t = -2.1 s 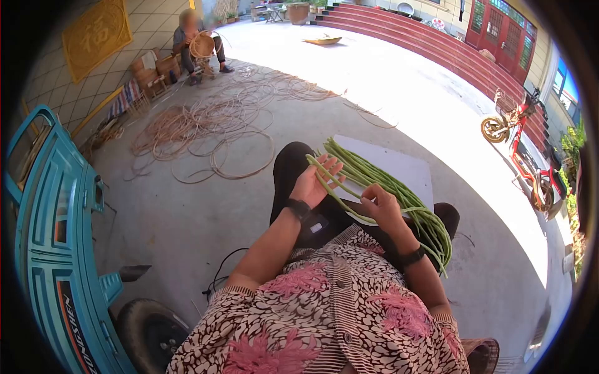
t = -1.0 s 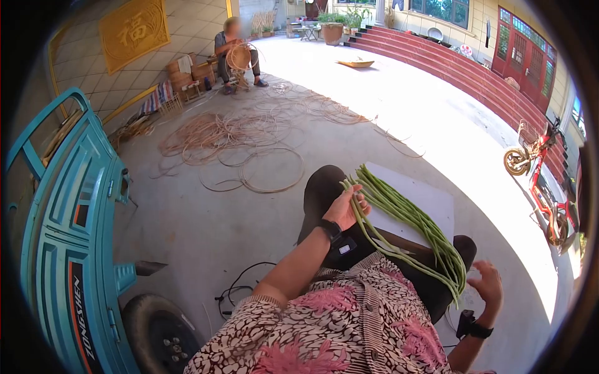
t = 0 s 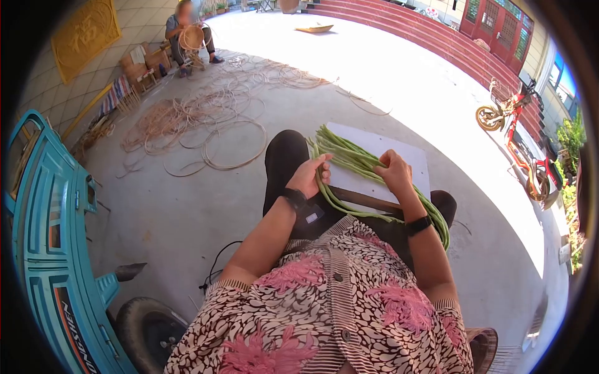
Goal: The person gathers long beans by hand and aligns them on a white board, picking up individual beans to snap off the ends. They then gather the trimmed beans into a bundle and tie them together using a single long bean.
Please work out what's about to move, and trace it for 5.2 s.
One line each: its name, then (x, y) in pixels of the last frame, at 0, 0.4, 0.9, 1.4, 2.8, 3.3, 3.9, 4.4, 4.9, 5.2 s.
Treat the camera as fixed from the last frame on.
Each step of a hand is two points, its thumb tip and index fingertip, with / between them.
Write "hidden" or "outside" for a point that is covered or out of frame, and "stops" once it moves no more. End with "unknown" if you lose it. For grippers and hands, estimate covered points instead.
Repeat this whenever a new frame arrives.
right hand: (376, 170)/(383, 164) (357, 207)/(362, 198) (362, 201)/(367, 197) (354, 201)/(359, 193) (359, 222)/(360, 216) (386, 221)/(387, 218) (394, 191)/(395, 183) (374, 173)/(379, 169) (371, 172)/(375, 169) (381, 150)/(384, 148)

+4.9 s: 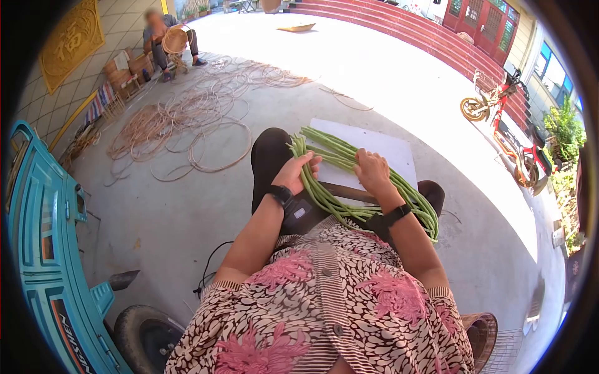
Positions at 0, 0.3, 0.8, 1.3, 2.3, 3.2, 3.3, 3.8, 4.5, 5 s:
right hand: (357, 166)/(360, 162) (365, 144)/(368, 141) (344, 190)/(344, 191) (353, 177)/(355, 170) (344, 193)/(342, 189) (436, 201)/(438, 197) (401, 190)/(402, 182) (350, 177)/(358, 171) (347, 189)/(343, 184) (363, 169)/(355, 164)

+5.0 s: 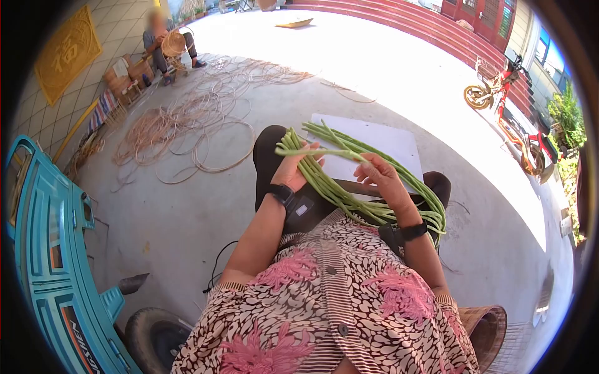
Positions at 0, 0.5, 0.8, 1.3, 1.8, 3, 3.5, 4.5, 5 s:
bunch of long green beans: (328, 188) (328, 186) (331, 189) (339, 197) (332, 193) stops
left hand: (307, 147)/(307, 143) (305, 145)/(306, 145) (306, 144)/(307, 148) (307, 147)/(308, 152) (308, 151)/(311, 153) (311, 152)/(310, 151) (311, 150)/(314, 150) (311, 150)/(319, 151) (309, 148)/(319, 150)
right hand: (364, 163)/(357, 158) (349, 187)/(347, 181) (399, 185)/(401, 183) (461, 194)/(466, 191) (366, 171)/(371, 168) (358, 162)/(362, 156) (349, 186)/(350, 182) (347, 176)/(349, 175) (350, 189)/(352, 187)

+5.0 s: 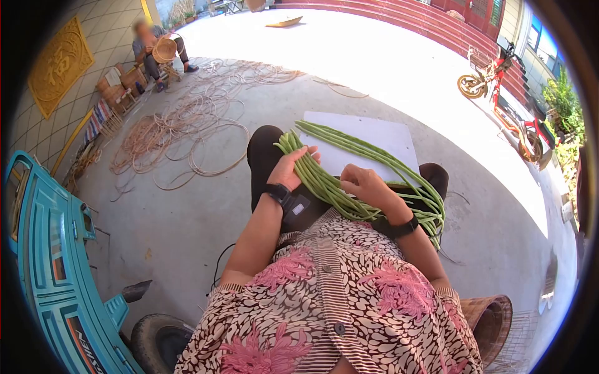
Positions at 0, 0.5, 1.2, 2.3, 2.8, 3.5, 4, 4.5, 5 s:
bunch of long green beans: (328, 188) (327, 190) (327, 190) (326, 187) (327, 186) (339, 195) (339, 195) (334, 194) (329, 189)
right hand: (344, 185)/(347, 183) (352, 166)/(355, 157) (350, 158)/(356, 149) (346, 177)/(350, 178) (342, 181)/(345, 180) (415, 189)/(421, 200) (454, 188)/(455, 195) (419, 177)/(423, 170) (362, 164)/(365, 164)

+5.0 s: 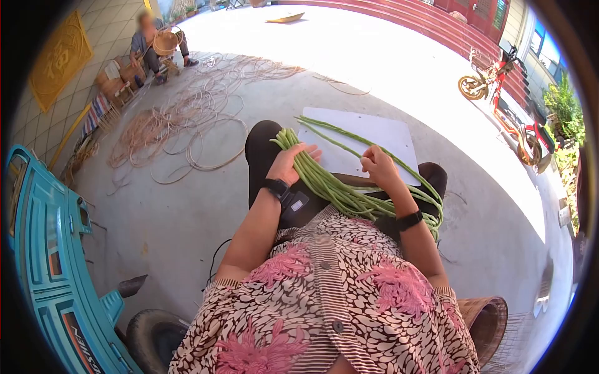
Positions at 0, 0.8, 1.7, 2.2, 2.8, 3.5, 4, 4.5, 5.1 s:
bunch of long green beans: (328, 186) (327, 185) (340, 193) (330, 185) stops
right hand: (362, 161)/(365, 162) (352, 193)/(353, 192) (450, 183)/(455, 185) (373, 154)/(378, 150) (361, 195)/(364, 193) (366, 197)/(366, 197) (363, 193)/(365, 191) (362, 194)/(366, 194) (335, 157)/(332, 148)

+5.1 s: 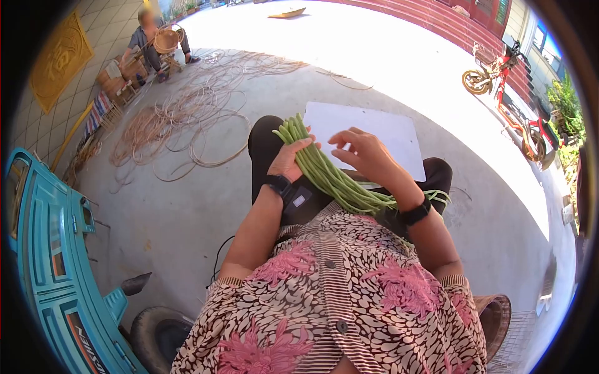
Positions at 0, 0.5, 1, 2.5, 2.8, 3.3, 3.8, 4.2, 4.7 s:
bunch of long green beans: (331, 180) (326, 175) (325, 174) (344, 164) (362, 152) (373, 146) (370, 142) stops
single long green bean: hidden hidden hidden (346, 190) (363, 175) (362, 163) (360, 158) (339, 181) (330, 181)
left hand: (308, 141)/(308, 129) (309, 140)/(309, 128) (311, 139)/(313, 129) (316, 116)/(316, 118) (319, 114)/(317, 116) (319, 107)/(315, 108) (328, 135)/(329, 146) (307, 136)/(315, 138) (303, 142)/(318, 147)
right hand: (338, 152)/(335, 143) (303, 136)/(299, 123) (301, 122)/(305, 119) (364, 201)/(357, 176) (405, 184)/(403, 161) (386, 184)/(388, 172) (383, 177)/(382, 173) (393, 225)/(391, 220) (351, 162)/(349, 151)

